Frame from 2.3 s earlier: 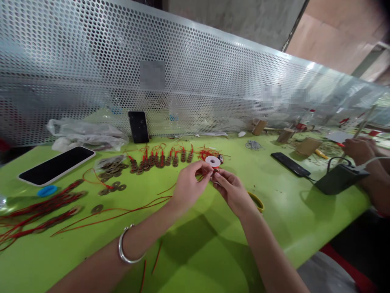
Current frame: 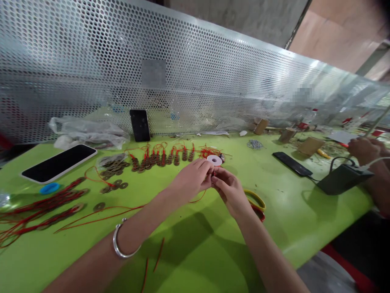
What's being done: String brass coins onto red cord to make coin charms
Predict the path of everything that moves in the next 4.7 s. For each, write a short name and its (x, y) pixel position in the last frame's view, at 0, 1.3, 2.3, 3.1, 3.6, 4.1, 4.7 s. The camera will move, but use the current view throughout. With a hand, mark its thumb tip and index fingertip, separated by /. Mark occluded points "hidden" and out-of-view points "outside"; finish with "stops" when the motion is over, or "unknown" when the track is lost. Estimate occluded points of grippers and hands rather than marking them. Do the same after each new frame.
brass coin: hidden (215, 175) (216, 175) (219, 176) (218, 174) (222, 172) (228, 170)
long red cord: (131, 209) (131, 209) (132, 210) (131, 209) (198, 190) (193, 196) (201, 154)
left hand: (209, 176)/(211, 177) (213, 172)/(214, 173) (211, 174)/(214, 175) (219, 173)/(217, 168) (217, 171)/(216, 173) (207, 165)/(206, 166) (185, 137)/(175, 149)
right hand: (211, 178)/(210, 170) (216, 176)/(216, 169) (217, 176)/(217, 169) (220, 174)/(220, 168) (215, 175)/(217, 168) (220, 172)/(220, 166) (228, 167)/(227, 164)

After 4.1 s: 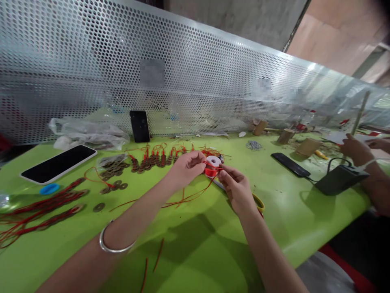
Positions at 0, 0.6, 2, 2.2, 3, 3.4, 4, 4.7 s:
brass coin: (221, 173) (227, 171) (182, 207) (163, 202) (154, 191) (157, 196) (158, 202) (160, 199)
long red cord: (192, 196) (201, 154) (107, 235) (94, 267) (32, 269) (33, 265) (35, 260) (152, 198)
left hand: (206, 166)/(206, 166) (185, 138)/(175, 150) unknown
right hand: (219, 172)/(219, 166) (227, 168)/(226, 164) (180, 212)/(180, 206) (165, 206)/(157, 204) (157, 194)/(149, 189) (152, 197)/(155, 194) (156, 203)/(151, 199) (161, 198)/(155, 197)

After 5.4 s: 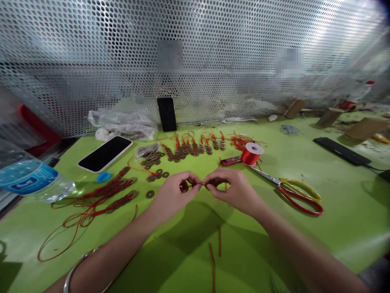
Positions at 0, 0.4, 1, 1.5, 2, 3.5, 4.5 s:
brass coin: (208, 186) (211, 191) (208, 182) (209, 186) (208, 188) (205, 188) (204, 194)
long red cord: (202, 184) (202, 180) (201, 177) (202, 179) (203, 184) (199, 175) (204, 186)
right hand: (210, 188)/(201, 184) (207, 193)/(203, 190) (208, 182)/(206, 177) (205, 186)/(200, 182) (209, 189)/(200, 187) (202, 184)/(203, 180) (210, 184)/(202, 183)

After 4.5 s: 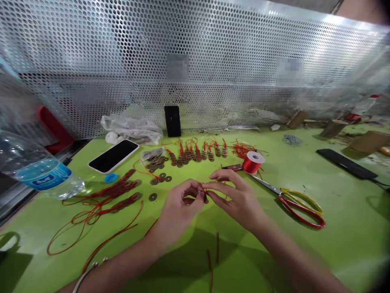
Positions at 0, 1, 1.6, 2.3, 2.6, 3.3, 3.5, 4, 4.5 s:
brass coin: (205, 199) (210, 207) (209, 205) (203, 197) (208, 206) (202, 193) stops
long red cord: (205, 191) (215, 200) (218, 196) (220, 199) (225, 206) (212, 207) (213, 208) (212, 213) (215, 204)
left hand: (204, 195)/(206, 197) (211, 207)/(214, 211) (218, 201)/(213, 205) (207, 192)/(207, 192) (213, 200)/(214, 204) (205, 187)/(205, 190) (205, 188)/(205, 190) (206, 187)/(207, 186) (205, 188)/(206, 189)
right hand: (211, 190)/(203, 188) (218, 182)/(214, 182) (226, 179)/(224, 178) (264, 174)/(263, 172) (250, 182)/(243, 186) (217, 187)/(206, 187) (215, 186)/(206, 188) (207, 188)/(208, 191) (213, 184)/(209, 182)

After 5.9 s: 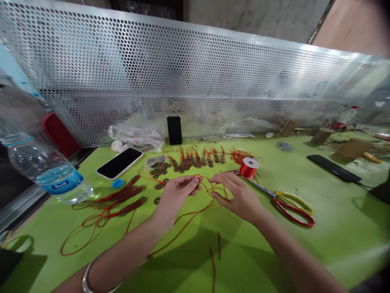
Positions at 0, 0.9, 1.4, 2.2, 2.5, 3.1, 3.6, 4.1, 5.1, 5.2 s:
brass coin: (197, 186) (198, 185) (179, 170) (187, 175) (192, 179) (194, 183) (197, 186) (201, 189) (204, 196) (204, 196)
long red cord: (209, 202) (206, 201) (185, 197) (195, 188) (207, 197) (206, 195) (202, 212) (205, 215) (211, 217) (211, 217)
left hand: (202, 180)/(201, 181) (201, 182)/(201, 181) (182, 164)/(180, 162) (192, 171)/(190, 171) (195, 176)/(193, 176) (198, 180)/(197, 181) (200, 181)/(198, 181) (204, 185)/(204, 184) (208, 193)/(210, 194) (208, 192)/(209, 194)
right hand: (214, 193)/(209, 184) (208, 193)/(205, 190) (251, 210)/(252, 215) (173, 264)/(172, 256) (216, 222)/(208, 218) (220, 221)/(199, 207) (216, 199)/(206, 198) (207, 182)/(202, 179) (211, 195)/(206, 196) (212, 195)/(206, 196)

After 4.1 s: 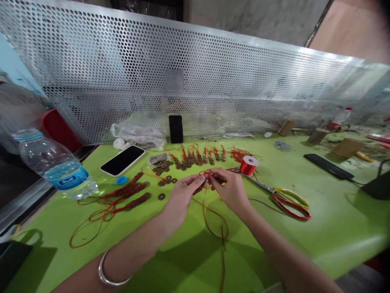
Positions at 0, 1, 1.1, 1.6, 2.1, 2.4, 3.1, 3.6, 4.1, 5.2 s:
brass coin: (205, 183) (207, 190) (207, 190) (198, 185) (198, 188) (197, 186) (202, 190) (205, 193) (216, 206) (221, 218)
long red cord: (209, 208) (214, 210) (214, 210) (209, 212) (211, 225) (212, 231) (214, 216) (216, 194) (226, 181) (229, 198)
left hand: (209, 179)/(208, 178) (211, 187)/(213, 189) (211, 187)/(212, 189) (204, 178)/(202, 179) (206, 181)/(202, 181) (203, 179)/(199, 179) (208, 185)/(208, 185) (213, 186)/(211, 190) (224, 204)/(221, 205) (229, 213)/(226, 216)
right hand: (210, 178)/(205, 174) (214, 189)/(209, 190) (214, 189)/(209, 190) (212, 199)/(206, 197) (215, 198)/(209, 199) (201, 205)/(198, 205) (207, 190)/(202, 180) (217, 173)/(218, 175) (245, 98)/(245, 101) (245, 111)/(245, 102)

